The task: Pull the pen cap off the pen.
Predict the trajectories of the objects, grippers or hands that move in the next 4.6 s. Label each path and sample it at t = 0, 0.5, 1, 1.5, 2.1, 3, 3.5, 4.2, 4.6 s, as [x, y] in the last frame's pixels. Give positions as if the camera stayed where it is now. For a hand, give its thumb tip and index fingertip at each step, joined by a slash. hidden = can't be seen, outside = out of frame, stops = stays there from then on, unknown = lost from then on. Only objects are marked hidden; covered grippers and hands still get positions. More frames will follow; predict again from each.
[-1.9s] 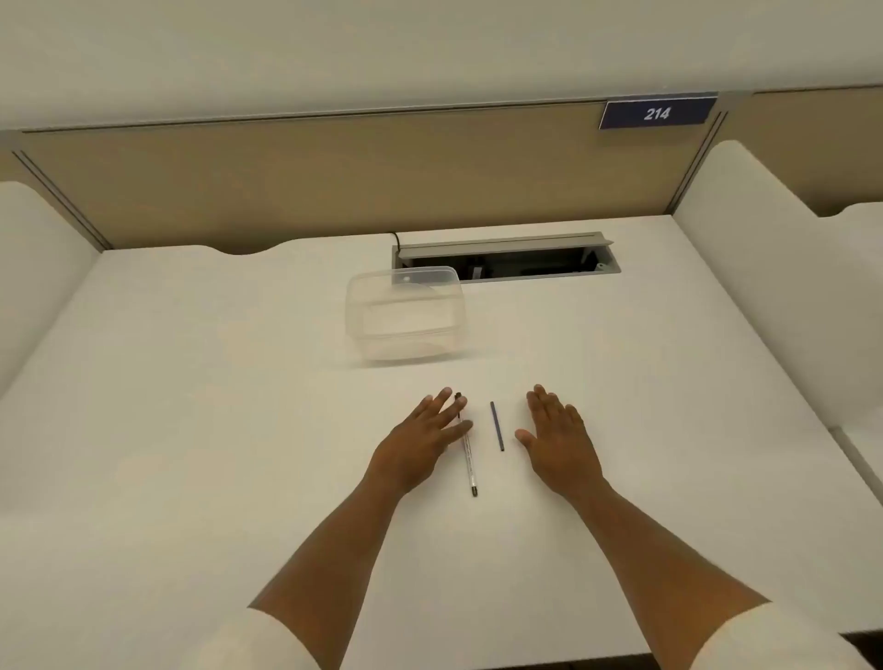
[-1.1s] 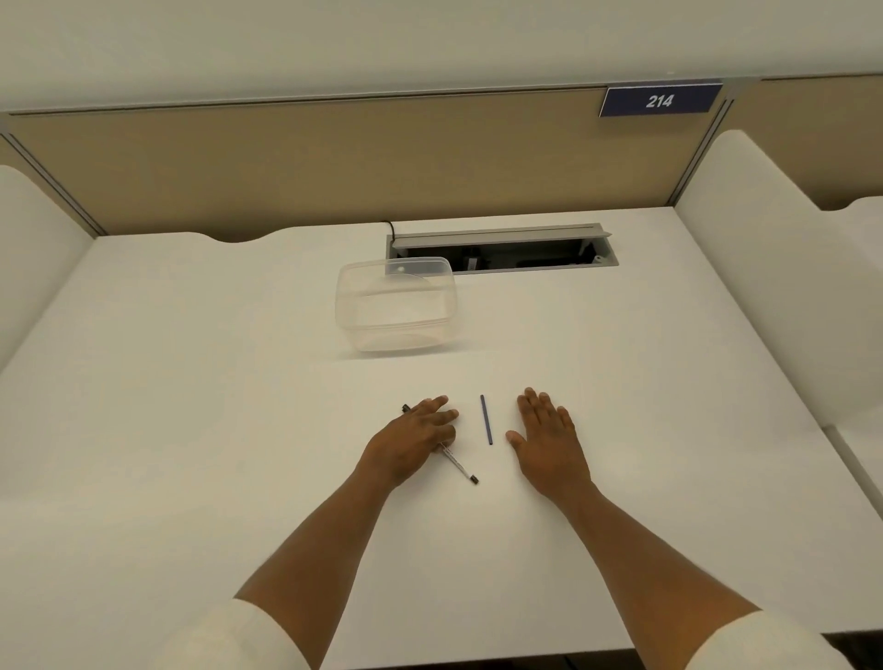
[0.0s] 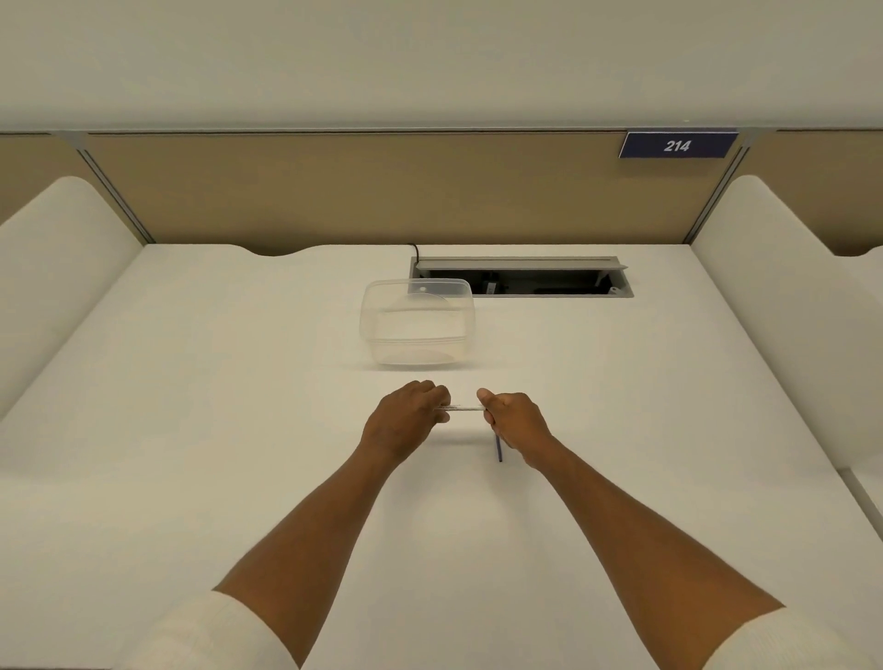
right hand: [482, 390]/[493, 423] [492, 369]/[508, 403] [483, 379]/[491, 414] [479, 389]/[486, 418] [479, 400]/[483, 415] [477, 403]/[480, 415] [474, 397]/[478, 403] [481, 383]/[483, 410] [479, 383]/[480, 412]

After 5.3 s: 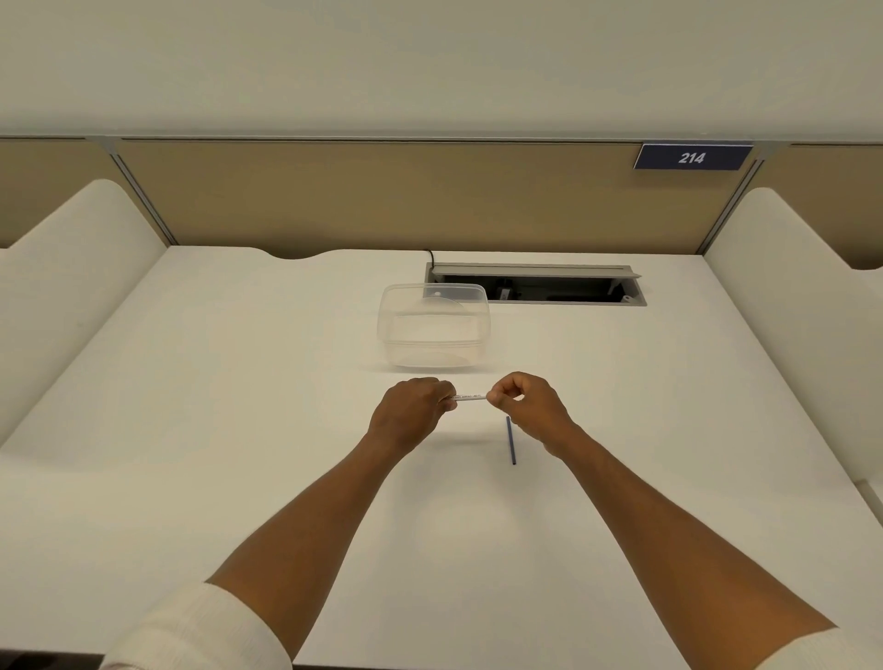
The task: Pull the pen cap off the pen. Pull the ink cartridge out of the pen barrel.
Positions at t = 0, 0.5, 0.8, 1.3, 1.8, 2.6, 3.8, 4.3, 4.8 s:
white pen barrel with black clip end: [459, 398] [460, 395] [457, 391] [461, 391] [460, 389] [459, 390] [402, 397] [419, 411] [419, 409]
short black pen cap: hidden hidden hidden hidden hidden hidden [500, 396] [478, 420] [472, 422]
left hand: [450, 397]/[444, 402] [448, 394]/[444, 399] [446, 391]/[442, 395] [448, 391]/[448, 395] [430, 394]/[447, 399] [430, 394]/[445, 400] [386, 404]/[392, 417] [410, 416]/[407, 425] [412, 415]/[406, 426]
right hand: [492, 391]/[495, 400] [493, 382]/[494, 404] [488, 386]/[491, 395] [491, 381]/[497, 402] [496, 386]/[496, 391] [488, 379]/[494, 398] [514, 409]/[509, 406] [492, 432]/[491, 435] [474, 434]/[482, 437]

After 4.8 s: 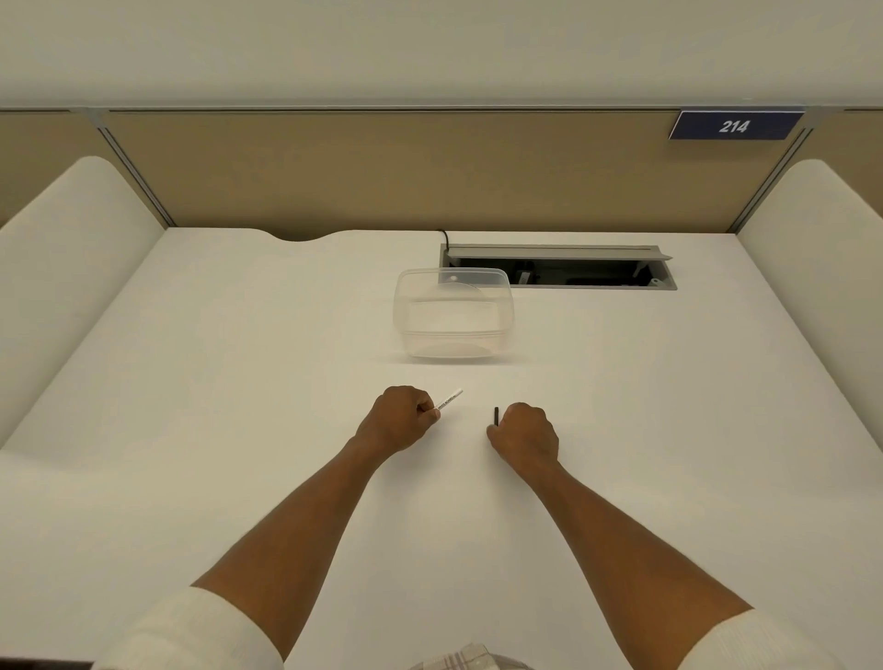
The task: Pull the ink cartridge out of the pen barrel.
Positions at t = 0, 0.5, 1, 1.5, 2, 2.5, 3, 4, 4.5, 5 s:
white pen barrel with black clip end: [441, 405] [434, 405] [429, 409] [423, 418] [450, 422] [458, 439] [473, 439] [478, 425] [483, 426] [486, 422]
left hand: [433, 411]/[428, 423] [425, 412]/[419, 422] [421, 417]/[414, 426] [416, 424]/[411, 434] [443, 428]/[433, 437] [461, 431]/[448, 448] [453, 459]/[449, 416] [451, 466]/[449, 416] [451, 466]/[450, 416] [459, 456]/[464, 436]
right hand: [499, 430]/[507, 433] [494, 432]/[506, 436] [520, 425]/[513, 428] [523, 434]/[509, 436] [483, 431]/[473, 403] [474, 432]/[469, 421] [472, 443]/[465, 436] [477, 436]/[468, 437] stops

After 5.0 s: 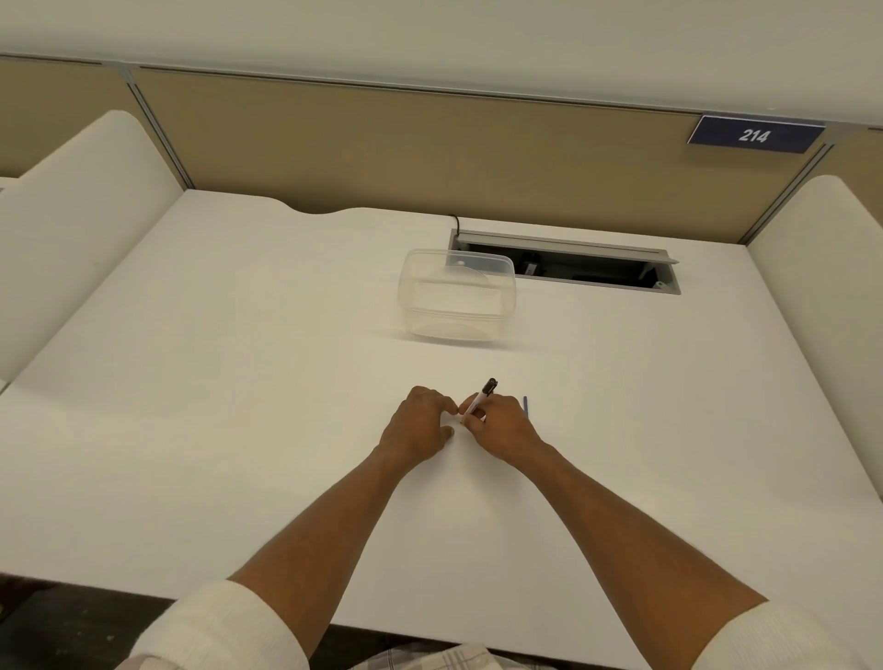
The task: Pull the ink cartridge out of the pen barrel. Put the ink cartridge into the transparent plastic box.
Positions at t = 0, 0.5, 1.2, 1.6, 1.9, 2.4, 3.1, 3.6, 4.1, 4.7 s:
white pen barrel with black clip end: [477, 401] [478, 389] [488, 339] [472, 375] [471, 401] [467, 410] [462, 418] stops
dark ink cartridge: hidden hidden [453, 395] [427, 383] [417, 385] [411, 392] [411, 392] [427, 386] [442, 369] [463, 310]
left hand: [448, 431]/[455, 413] [459, 427]/[458, 417] [445, 414]/[445, 414] [422, 399]/[423, 398] [409, 402]/[412, 403] [400, 408]/[404, 411] [400, 407]/[404, 408] [409, 396]/[415, 395] [425, 371]/[432, 373] [445, 314]/[450, 308]
right hand: [468, 416]/[461, 419] [461, 402]/[461, 417] [472, 359]/[464, 372] [459, 398]/[475, 405] [460, 428]/[474, 434] [459, 434]/[472, 433] [453, 433]/[472, 436] [462, 404]/[473, 400] [473, 368]/[468, 361] [487, 308]/[488, 305]

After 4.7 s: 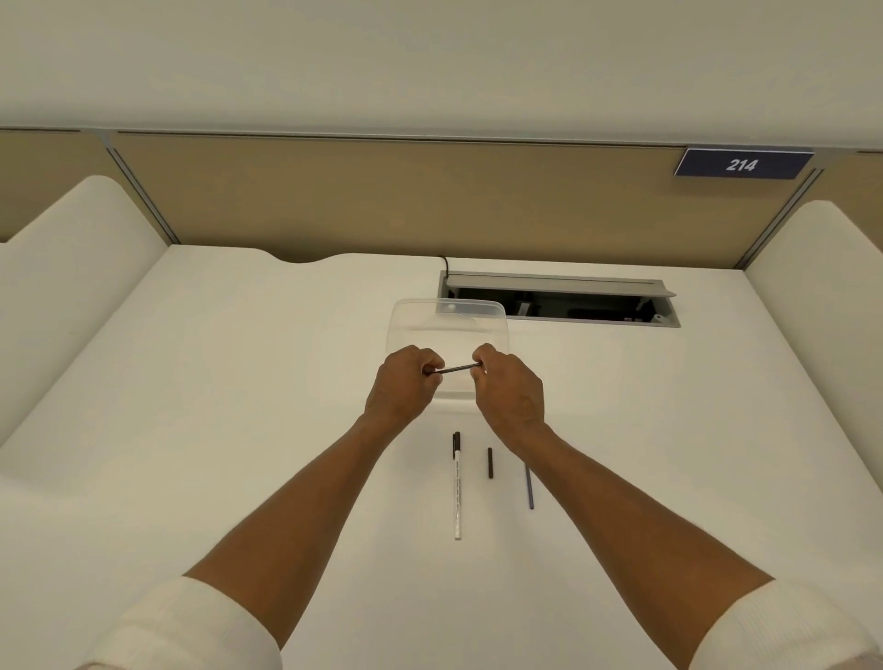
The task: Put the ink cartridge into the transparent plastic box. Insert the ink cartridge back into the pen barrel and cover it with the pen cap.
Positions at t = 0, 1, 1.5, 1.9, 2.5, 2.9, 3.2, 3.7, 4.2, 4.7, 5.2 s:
dark ink cartridge: [454, 369] [452, 341] [451, 350] stops
left hand: [435, 373]/[440, 365] [427, 340]/[438, 342] [426, 346]/[434, 345] [427, 348]/[433, 345] [424, 347]/[431, 343] [425, 326]/[426, 330] [424, 320]/[422, 326] [429, 376]/[429, 370] [434, 465]/[446, 442] [436, 491]/[462, 473] [438, 491]/[450, 488]
right hand: [478, 365]/[479, 362] [471, 340]/[464, 334] [467, 349]/[464, 341] [466, 352]/[464, 344] [467, 350]/[466, 341] [475, 341]/[467, 328] [480, 317]/[472, 318] [486, 357]/[482, 359] [519, 457]/[517, 444] [530, 491]/[541, 469] [529, 488]/[541, 470]

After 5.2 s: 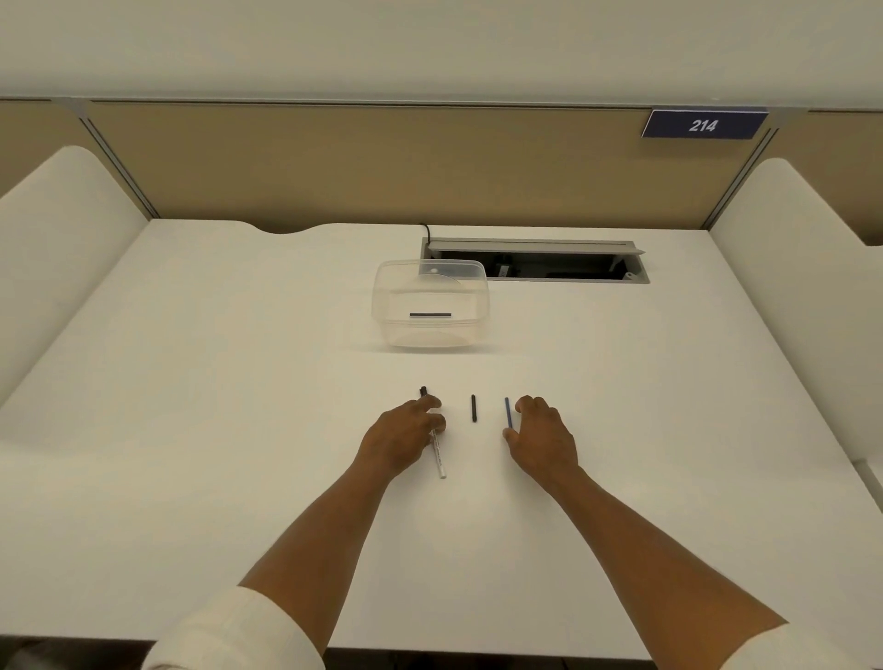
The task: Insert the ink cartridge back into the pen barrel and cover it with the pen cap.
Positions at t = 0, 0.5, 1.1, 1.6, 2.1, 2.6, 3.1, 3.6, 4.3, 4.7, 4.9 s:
white pen barrel with black clip end: [433, 435] [431, 438] [422, 420] [423, 397] [425, 395] [429, 399] [425, 384] [423, 383] [424, 376] [418, 373] [415, 374]
blue ink cartridge: [509, 417] [510, 417] [506, 422] [481, 403] [479, 403] [469, 408] [467, 381] [460, 386] hidden hidden hidden
left hand: [426, 434]/[437, 431] [420, 430]/[423, 432] [407, 416]/[409, 416] [392, 396]/[403, 397] [397, 393]/[407, 396] [402, 393]/[412, 397] [403, 382]/[410, 383] [398, 383]/[408, 382] [406, 378]/[408, 378] [405, 377]/[401, 376] [405, 378]/[399, 376]
right hand: [510, 427]/[520, 411] [511, 425]/[521, 415] [527, 427]/[522, 422] [504, 408]/[497, 411] [500, 406]/[493, 411] [485, 409]/[479, 413] [490, 387]/[464, 379] [477, 384]/[459, 381] [480, 379]/[473, 380] [476, 411]/[486, 408] [471, 411]/[482, 405]

